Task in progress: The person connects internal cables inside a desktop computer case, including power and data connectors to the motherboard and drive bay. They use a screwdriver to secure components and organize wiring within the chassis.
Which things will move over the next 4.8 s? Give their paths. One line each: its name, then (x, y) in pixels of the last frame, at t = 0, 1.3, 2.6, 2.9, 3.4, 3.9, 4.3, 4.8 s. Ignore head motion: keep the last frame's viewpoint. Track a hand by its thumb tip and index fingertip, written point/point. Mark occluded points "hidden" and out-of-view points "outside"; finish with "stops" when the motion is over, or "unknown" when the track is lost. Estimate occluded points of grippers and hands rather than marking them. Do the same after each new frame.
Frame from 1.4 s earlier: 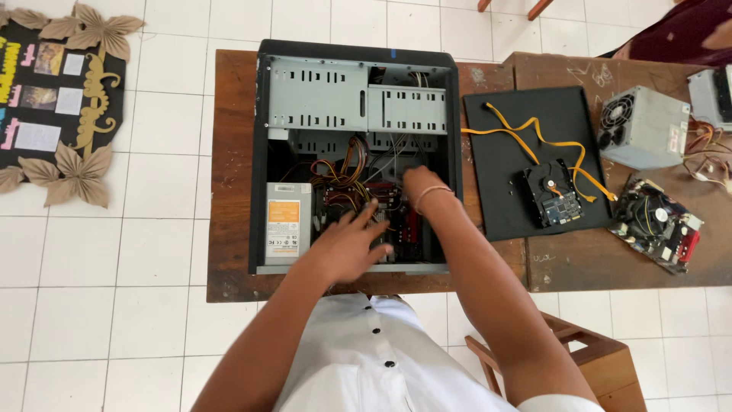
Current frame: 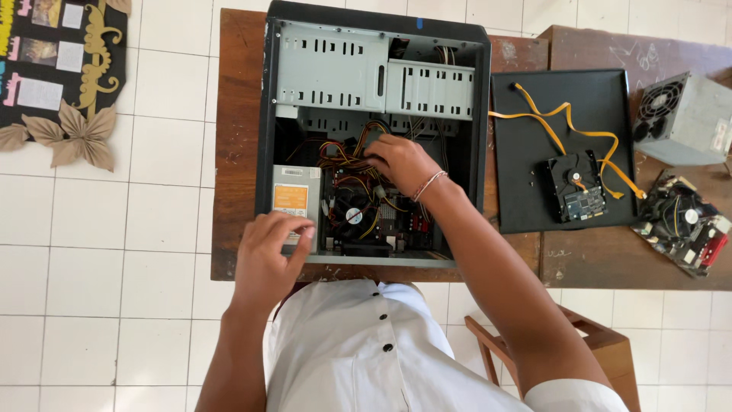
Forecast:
bundle of multicolored power cables: (352, 154) (368, 150) (337, 142) (344, 139) (352, 146) stops
left hand: (314, 231)/(313, 226) (368, 209)/(371, 201) (332, 126)/(324, 115) (329, 135)/(321, 123) (332, 156)/(333, 152) (379, 218)/(355, 181) (382, 218)/(356, 182) (385, 221)/(355, 179)
right hand: (368, 163)/(369, 157) (411, 159)/(410, 139) (361, 172)/(348, 159) (358, 173)/(357, 163) stops

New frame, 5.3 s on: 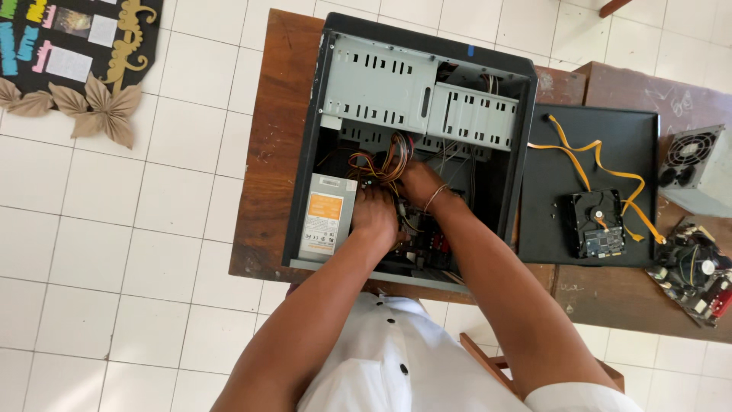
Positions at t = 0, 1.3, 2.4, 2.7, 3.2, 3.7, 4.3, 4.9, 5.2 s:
bundle of multicolored power cables: (388, 162) (372, 148) (383, 149) (382, 159) (377, 159) (381, 154) (380, 156) (396, 154) (396, 154)
left hand: (410, 238)/(384, 191) (373, 133)/(360, 135) (378, 162)/(375, 156) (374, 197)/(365, 189) (409, 220)/(378, 214) (384, 206)/(376, 202) (387, 201)/(379, 203) (398, 230)/(392, 224) (393, 276)/(388, 257)
right hand: (392, 186)/(386, 171) (393, 157)/(383, 136) (394, 174)/(392, 180) (393, 177)/(394, 187) (397, 184)/(387, 176) (423, 201)/(416, 205) (382, 229)/(391, 224) (414, 233)/(422, 232) (414, 231)/(424, 226)

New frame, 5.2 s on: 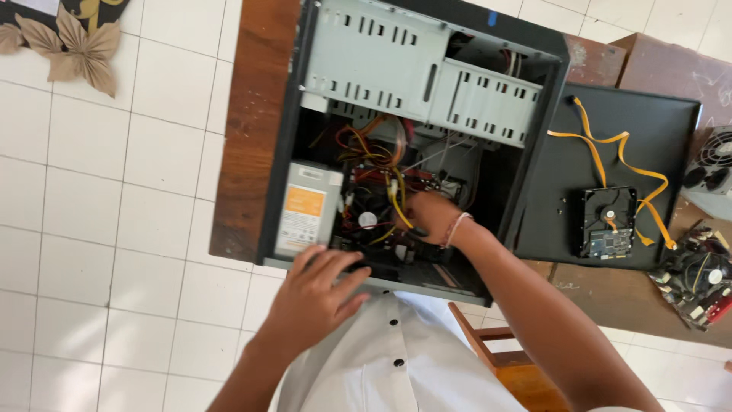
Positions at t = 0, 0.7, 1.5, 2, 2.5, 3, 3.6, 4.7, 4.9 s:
left hand: (369, 293)/(366, 271) (315, 280)/(307, 271) (355, 278)/(319, 273) (316, 280)/(325, 269) (341, 281)/(326, 265) (359, 281)/(351, 258) (340, 275)/(358, 254) (365, 288)/(368, 264) (377, 285)/(371, 265)
right hand: (401, 231)/(413, 226) (481, 151)/(441, 167) (380, 274)/(379, 267) (384, 273)/(380, 264) (395, 264)/(391, 257) (408, 291)/(398, 280) (405, 250)/(378, 258) (427, 251)/(402, 243) (425, 279)/(401, 273)

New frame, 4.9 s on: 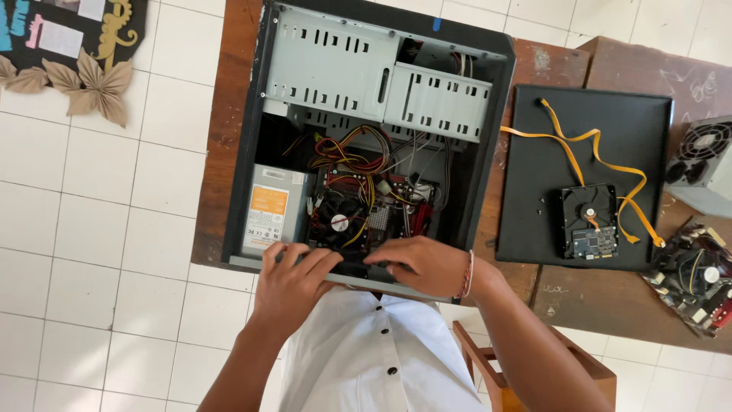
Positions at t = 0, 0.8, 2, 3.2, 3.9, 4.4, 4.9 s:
bundle of multicolored power cables: (353, 153) (352, 145) (352, 150) (322, 130) (351, 136) (296, 132) (297, 137)
left hand: (344, 277)/(338, 257) (315, 285)/(317, 278) (309, 165)/(306, 161) (315, 134)/(313, 130) (357, 160)/(341, 137) (290, 133)/(292, 131) (284, 139)/(289, 140)
right hand: (389, 268)/(365, 263) (363, 189)/(339, 179) (380, 174)/(392, 131) (389, 187)/(392, 182) (353, 150)/(349, 158) (339, 195)/(346, 188) (349, 184)/(349, 172)

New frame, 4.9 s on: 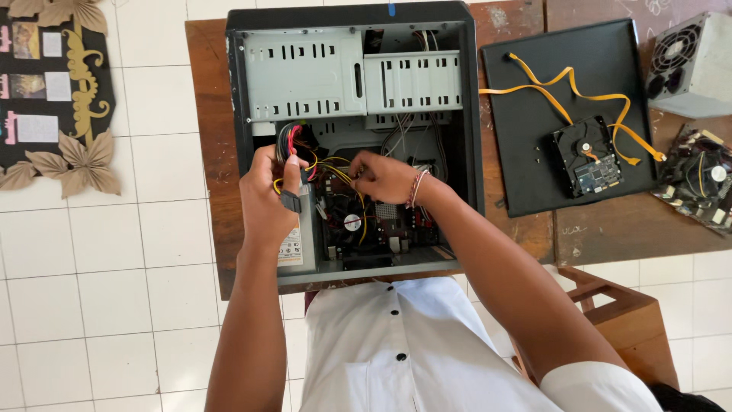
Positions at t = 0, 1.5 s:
bundle of multicolored power cables: (296, 154) (320, 150)
left hand: (288, 158)/(293, 158) (335, 161)/(326, 154)
right hand: (356, 185)/(352, 175) (341, 161)/(341, 151)

